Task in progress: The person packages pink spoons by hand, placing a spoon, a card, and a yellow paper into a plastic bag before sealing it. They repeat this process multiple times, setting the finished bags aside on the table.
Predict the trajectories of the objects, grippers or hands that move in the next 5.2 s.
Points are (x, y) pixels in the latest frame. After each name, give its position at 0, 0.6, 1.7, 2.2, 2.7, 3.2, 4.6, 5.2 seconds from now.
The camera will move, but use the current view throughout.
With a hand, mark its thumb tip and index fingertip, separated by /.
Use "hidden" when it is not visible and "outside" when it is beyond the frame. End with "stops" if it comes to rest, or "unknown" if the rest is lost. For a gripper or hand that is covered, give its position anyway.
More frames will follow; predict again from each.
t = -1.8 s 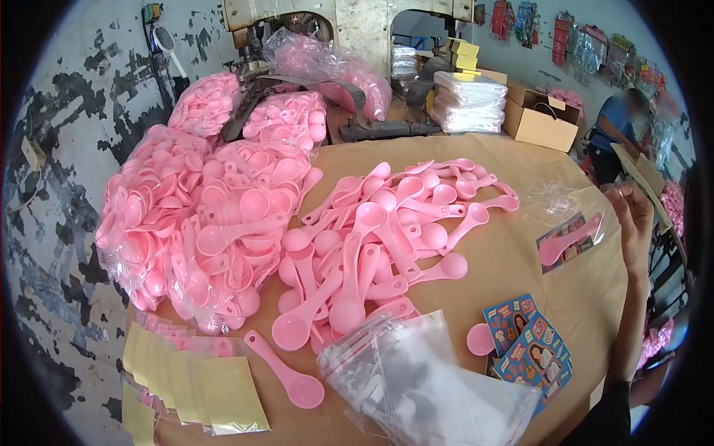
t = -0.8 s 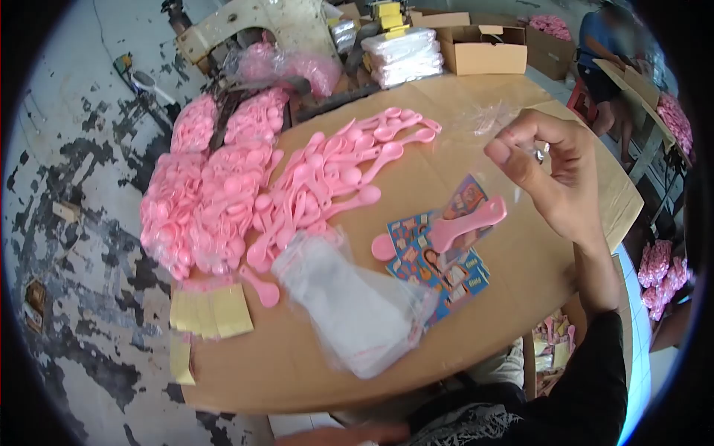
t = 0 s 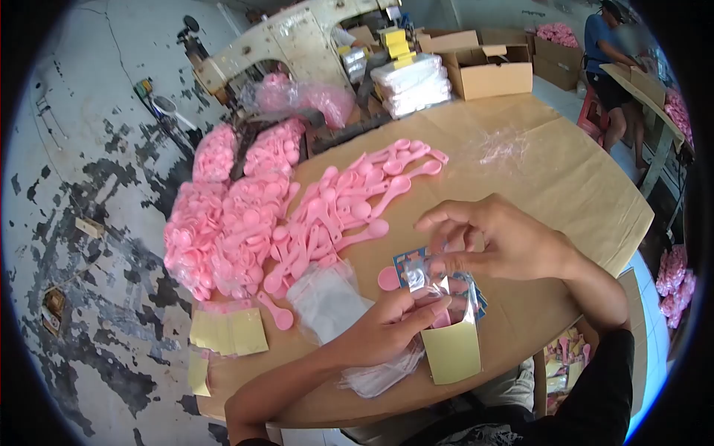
clear bag with pink spoon and card: (446, 329) (444, 326) (429, 287) (426, 286) (421, 287) (428, 291) (431, 290) hidden
left hand: (445, 303)/(460, 282) (417, 286)/(432, 275) (393, 255)/(414, 244) (386, 252)/(406, 242) (380, 248)/(393, 228) (387, 248)/(411, 240) (421, 291)/(409, 258) (335, 385)/(327, 344)
right hand: (442, 258)/(430, 234) (431, 275)/(423, 259) (482, 178)/(459, 172) (502, 189)/(481, 179) (423, 277)/(417, 261) (429, 258)/(415, 249) (443, 274)/(432, 254) (467, 304)/(461, 286)

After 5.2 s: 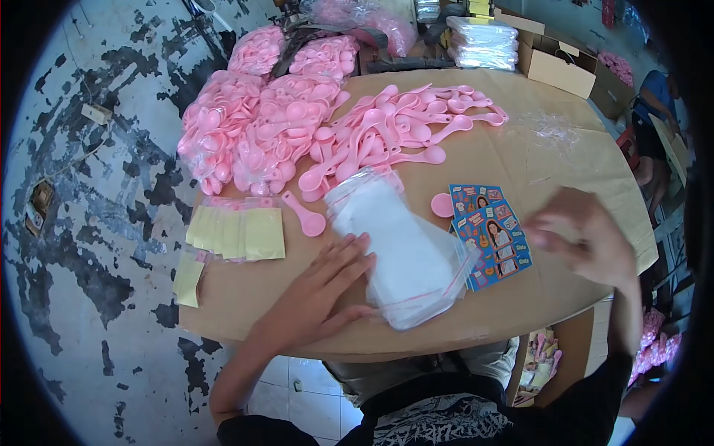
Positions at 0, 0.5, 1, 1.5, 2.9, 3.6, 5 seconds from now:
clear plastic bag: (402, 245) (391, 245) (429, 142) (367, 178) (337, 152) (385, 165) (246, 137)
blue picture card with yellow back: hidden hidden hidden (473, 205) (435, 201) (408, 167) (208, 148)
left hand: (369, 310)/(374, 258) (374, 295)/(377, 256) (395, 290)/(395, 242) (379, 169)/(399, 167) (391, 179)/(398, 166) (367, 151)/(373, 112) (219, 133)/(221, 101)
right hand: (537, 244)/(535, 225) (410, 214)/(418, 210) (455, 150)/(437, 144) (486, 196)/(475, 187) (454, 202)/(441, 192) (441, 173)/(436, 173) (347, 141)/(339, 127)

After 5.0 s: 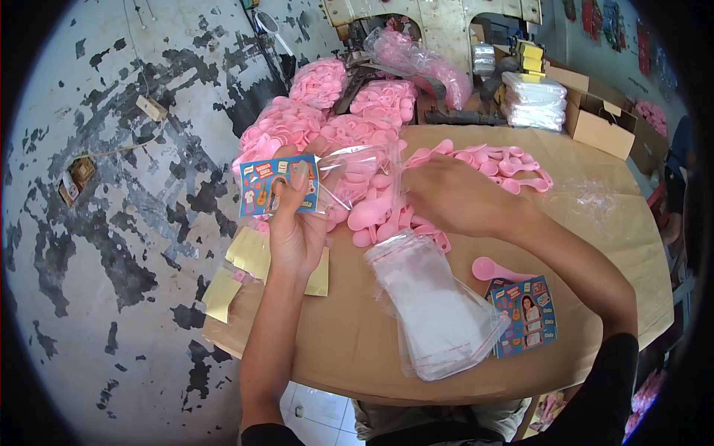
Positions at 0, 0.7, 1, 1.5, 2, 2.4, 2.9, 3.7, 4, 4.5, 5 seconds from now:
clear plastic bag: (318, 184) (403, 225) (409, 226) (432, 230) (564, 203) (580, 192) (541, 209) (580, 279) (577, 282) (569, 243) (572, 243)
blue picture card with yellow back: (279, 186) (369, 218) (379, 219) (405, 232) (556, 216) (577, 210) (545, 239) (573, 305) (567, 312) (564, 272) (569, 269)
pink plastic spoon: hidden (468, 224) (467, 216) (461, 223) (564, 202) (582, 198) (541, 209) (585, 271) (582, 277) (571, 234) (577, 237)
left hand: (293, 175)/(296, 141) (403, 221)/(386, 182) (395, 217)/(384, 187) (430, 234)/(417, 194) (497, 262)/(474, 188) (569, 260)/(551, 176) (559, 233)/(552, 202) (582, 234)/(580, 212) (581, 239)/(579, 222) (563, 196)/(567, 190) (572, 195)/(568, 186)
right hand: (409, 200)/(403, 185) (487, 220)/(476, 225) (491, 203)/(479, 205) (494, 211)/(501, 210) (569, 172)/(570, 146) (569, 158)/(567, 137) (561, 105)/(553, 90) (592, 224)/(592, 206) (593, 226)/(597, 214) (613, 197)/(611, 192) (590, 238)/(579, 227)

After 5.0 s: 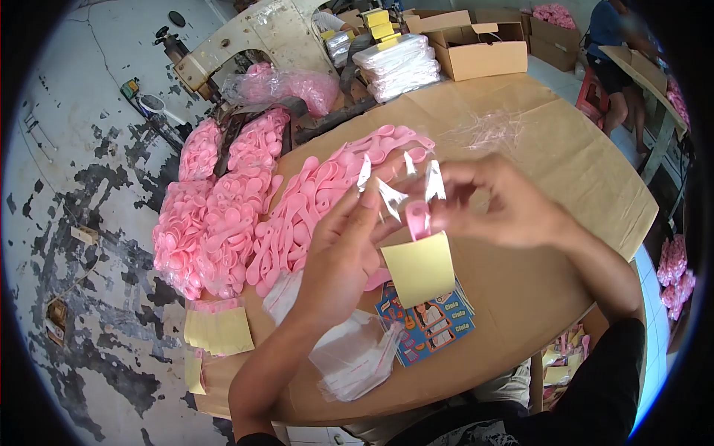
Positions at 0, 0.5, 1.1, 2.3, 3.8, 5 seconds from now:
clear plastic bag: (413, 236) (415, 238) (429, 251) (430, 253) hidden hidden
blue picture card with yellow back: (419, 269) (413, 274) (435, 269) (431, 268) hidden hidden
clear plastic bag: hidden hidden hidden hidden (359, 291) (287, 301)
blue picture card with yellow back: hidden hidden hidden hidden (383, 299) (357, 263)
left hand: (372, 188)/(393, 165) (389, 204)/(405, 187) (403, 213)/(413, 196) (412, 251)/(408, 214) (314, 349)/(309, 339) (273, 279)/(289, 264)
right hand: (434, 221)/(425, 208) (440, 224)/(424, 213) (439, 207)/(425, 207) (452, 226)/(434, 209) (329, 247)/(334, 240) (370, 252)/(371, 252)

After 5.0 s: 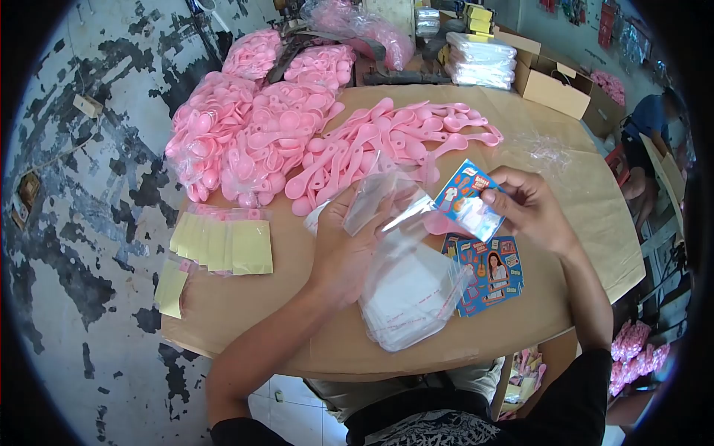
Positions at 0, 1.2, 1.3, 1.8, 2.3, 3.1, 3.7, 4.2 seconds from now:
clear plastic bag: (385, 217) (434, 234) (422, 236) (376, 205) (368, 192) (478, 124) (462, 171) (456, 161)
blue picture card with yellow back: (471, 201) (399, 223) (386, 229) (318, 204) (311, 191) (437, 141) (459, 216) (455, 194)
pink plastic spoon: (446, 225) (446, 225) (446, 225) (446, 225) (453, 188) (489, 130) (457, 161) (454, 166)
left hand: (387, 186)/(396, 179) (419, 214)/(425, 158) (442, 244)/(429, 174) (396, 215)/(365, 161) (370, 191)/(349, 146) (365, 185)/(362, 141) (476, 191)/(482, 164) (421, 110)/(431, 109)
right hand: (485, 195)/(477, 197) (434, 226)/(443, 235) (426, 227)/(430, 231) (469, 182)/(450, 194) (464, 198)/(461, 194) (530, 90)/(528, 83) (474, 90)/(460, 84) (459, 105)/(451, 87)

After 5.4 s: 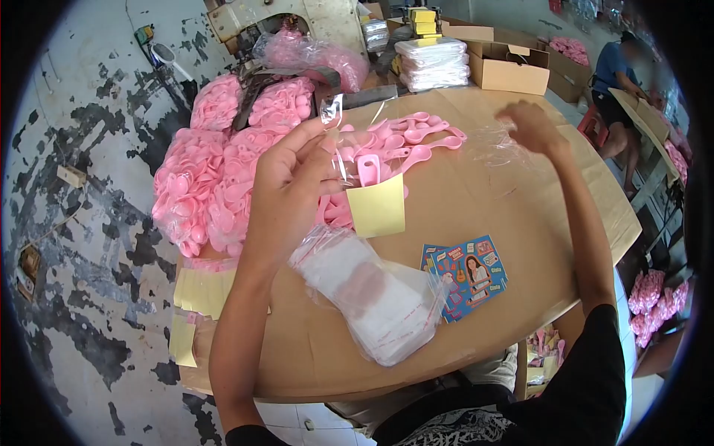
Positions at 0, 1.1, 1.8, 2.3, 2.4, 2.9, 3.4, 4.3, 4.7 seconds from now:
clear plastic bag: (368, 169) (408, 239) (429, 251) (432, 257) (432, 257) (483, 230) hidden hidden hidden
blue picture card with yellow back: (377, 207) (411, 260) (433, 264) (434, 266) (434, 266) (483, 244) hidden hidden hidden
pink plastic spoon: (369, 174) (401, 215) (413, 225) (418, 226) (417, 226) (472, 187) hidden hidden hidden
clear plastic bag: hidden hidden hidden hidden hidden hidden (378, 300) (400, 271) (402, 274)
left hand: (330, 137)/(345, 123) (380, 205)/(392, 188) (398, 217)/(411, 197) (401, 228)/(412, 224) (409, 233)/(413, 226) (389, 228)/(376, 185) (347, 297)/(347, 287) (352, 305)/(355, 297) (400, 263)/(416, 242)
right hand: (512, 126)/(502, 113) (417, 215)/(403, 194) (441, 210)/(424, 197) (458, 222)/(446, 224) (456, 221)/(447, 224) (497, 200)/(481, 173) (434, 273)/(435, 248) (418, 225)/(412, 219) (420, 231)/(409, 225)

